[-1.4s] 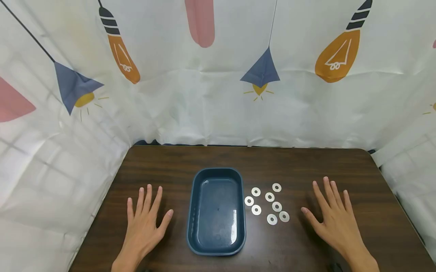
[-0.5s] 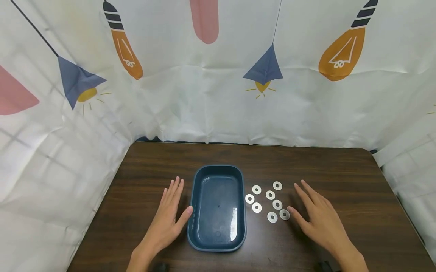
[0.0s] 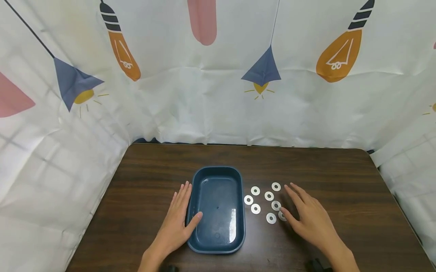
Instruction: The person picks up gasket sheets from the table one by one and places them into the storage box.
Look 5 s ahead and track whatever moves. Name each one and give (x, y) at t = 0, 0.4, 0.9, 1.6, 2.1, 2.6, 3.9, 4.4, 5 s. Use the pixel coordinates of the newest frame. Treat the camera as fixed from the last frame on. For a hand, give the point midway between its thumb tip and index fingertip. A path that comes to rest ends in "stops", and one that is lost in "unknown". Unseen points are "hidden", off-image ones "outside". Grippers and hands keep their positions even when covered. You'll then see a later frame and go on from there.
right hand: (275, 200) (270, 205) (268, 212) (273, 219) (275, 220) (275, 219) (275, 219) (272, 217) (269, 214)

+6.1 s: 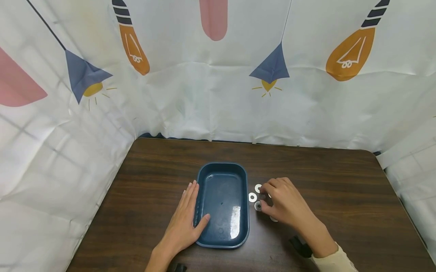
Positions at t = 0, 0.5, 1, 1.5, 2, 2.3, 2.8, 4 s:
silver metal washer: (263, 196) (248, 190) (236, 185) (229, 183) (225, 181) (223, 187) stops
right hand: (254, 199) (238, 192) (226, 189) (219, 186) (214, 183) (213, 184) (238, 187) (265, 218)

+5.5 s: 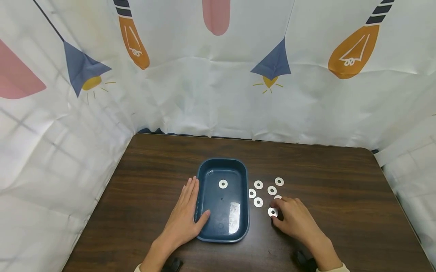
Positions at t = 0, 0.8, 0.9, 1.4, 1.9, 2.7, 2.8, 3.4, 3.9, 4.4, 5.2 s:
silver metal washer: (272, 212) (271, 214) (271, 214) (271, 213) (271, 214) (269, 206) (269, 205) (268, 199) (267, 195) (263, 194) (255, 190)
right hand: (265, 216) (262, 217) (262, 217) (260, 217) (260, 218) (260, 209) (259, 208) (259, 203) (257, 197) (254, 197) (245, 192)

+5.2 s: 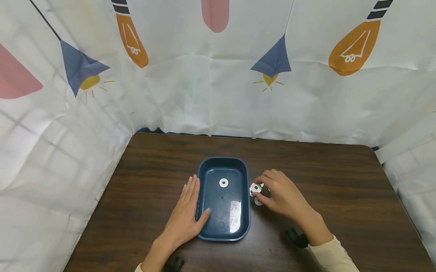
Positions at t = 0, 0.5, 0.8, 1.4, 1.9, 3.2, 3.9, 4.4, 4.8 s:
silver metal washer: (255, 188) (252, 188) (252, 191) (254, 191) (252, 190) (233, 182) (226, 181) (224, 178) (221, 177)
right hand: (245, 191) (241, 193) (241, 194) (244, 194) (241, 195) (222, 185) (215, 182) (212, 180) (208, 179)

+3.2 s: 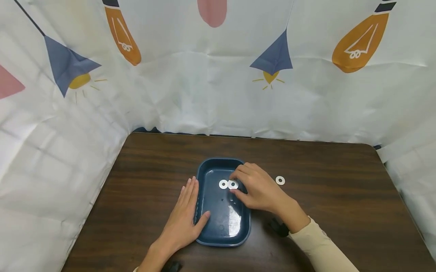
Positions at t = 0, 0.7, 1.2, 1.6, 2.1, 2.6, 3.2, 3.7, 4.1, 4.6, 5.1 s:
silver metal washer: (232, 184) (226, 183) (223, 180) (220, 179) (217, 176) (216, 176) (215, 176) (216, 190) stops
right hand: (221, 188) (214, 185) (211, 183) (207, 181) (204, 178) (203, 179) (202, 179) (213, 176) (227, 178) (242, 184) (250, 191)

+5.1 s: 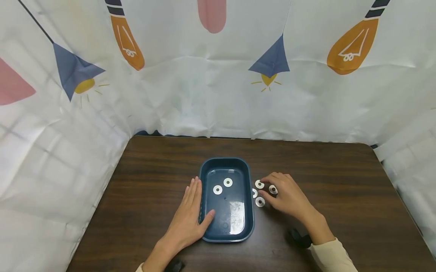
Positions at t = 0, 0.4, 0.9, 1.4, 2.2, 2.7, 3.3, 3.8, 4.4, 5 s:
right hand: (251, 190) (260, 194) (269, 200) (271, 202) (270, 201) (271, 202) (273, 203) (274, 201) (272, 200) (268, 199)

